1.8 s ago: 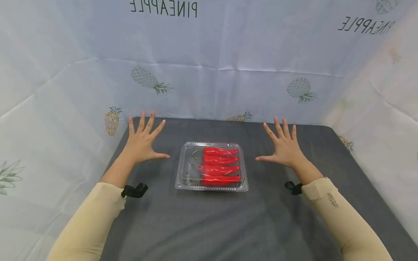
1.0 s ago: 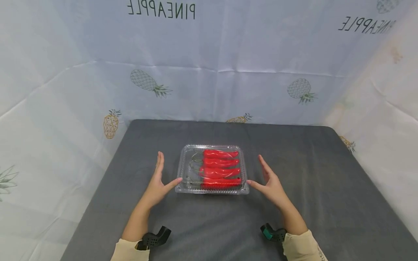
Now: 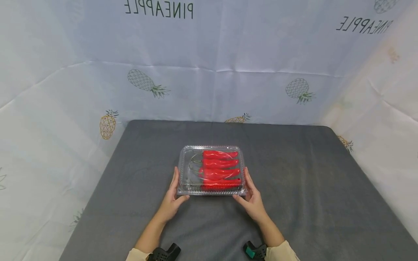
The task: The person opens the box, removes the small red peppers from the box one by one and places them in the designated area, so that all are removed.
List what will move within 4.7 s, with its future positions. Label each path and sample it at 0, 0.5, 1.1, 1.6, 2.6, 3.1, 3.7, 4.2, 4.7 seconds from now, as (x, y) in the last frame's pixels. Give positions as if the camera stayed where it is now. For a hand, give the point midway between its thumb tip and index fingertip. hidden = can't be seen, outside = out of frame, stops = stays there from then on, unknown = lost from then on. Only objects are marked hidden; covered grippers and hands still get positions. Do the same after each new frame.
clear plastic clamshell box: (212, 171) (212, 171) (212, 171) (212, 170) (213, 171) (214, 170) (214, 166) (213, 158) (212, 161)
left hand: (182, 184) (183, 183) (179, 184) (179, 184) (180, 185) (180, 183) (177, 154) (182, 146) (183, 145)
right hand: (240, 184) (241, 184) (243, 185) (244, 185) (244, 185) (246, 182) (251, 157) (242, 146) (240, 144)

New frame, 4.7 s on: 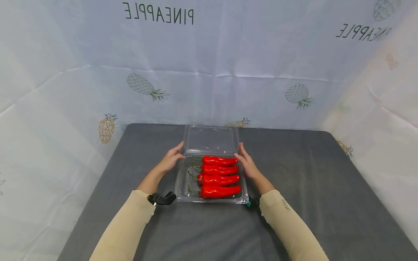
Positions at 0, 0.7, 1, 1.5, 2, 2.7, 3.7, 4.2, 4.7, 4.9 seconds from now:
left hand: (182, 150) (178, 165) (177, 178) (179, 183) stops
right hand: (239, 149) (239, 152) (239, 152) (239, 152) (225, 173) (217, 193) (217, 194) (222, 165) (221, 164) (220, 163)

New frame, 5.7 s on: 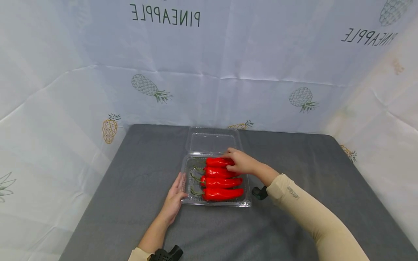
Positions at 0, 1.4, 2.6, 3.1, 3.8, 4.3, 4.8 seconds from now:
red chili pepper: (223, 162) (249, 145) (254, 147) stops
right hand: (224, 164) (252, 147) (257, 149) (254, 150) (258, 149) (253, 146) (235, 155)

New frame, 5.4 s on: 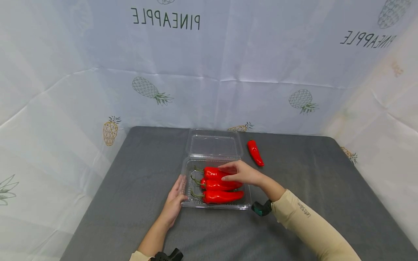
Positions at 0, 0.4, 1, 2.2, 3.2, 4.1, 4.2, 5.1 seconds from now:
red chili pepper: (220, 173) (220, 173) (220, 175) (221, 176) (225, 169) (254, 149) (257, 147) (270, 149)
right hand: (220, 176) (219, 176) (218, 177) (217, 176) (224, 167) (255, 143) (258, 142) (273, 144)

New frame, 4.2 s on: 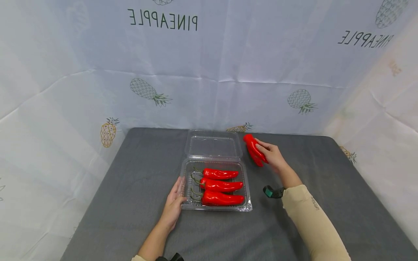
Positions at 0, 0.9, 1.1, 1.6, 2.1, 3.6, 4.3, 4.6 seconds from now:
red chili pepper: (255, 148) (269, 149) (269, 150) (270, 153) stops
right hand: (257, 143) (272, 145) (273, 145) (274, 148) (273, 149) (267, 142) (239, 150) (230, 159)

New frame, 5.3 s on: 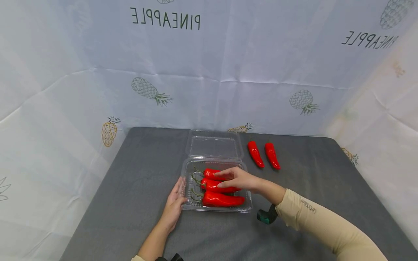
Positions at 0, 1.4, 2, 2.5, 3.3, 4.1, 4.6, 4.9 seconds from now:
red chili pepper: (220, 187) (220, 187) (221, 187) (222, 179) (244, 166) (265, 163) (275, 157) (276, 153)
right hand: (217, 183) (217, 188) (218, 189) (218, 178) (243, 163) (267, 159) (278, 152) (280, 148)

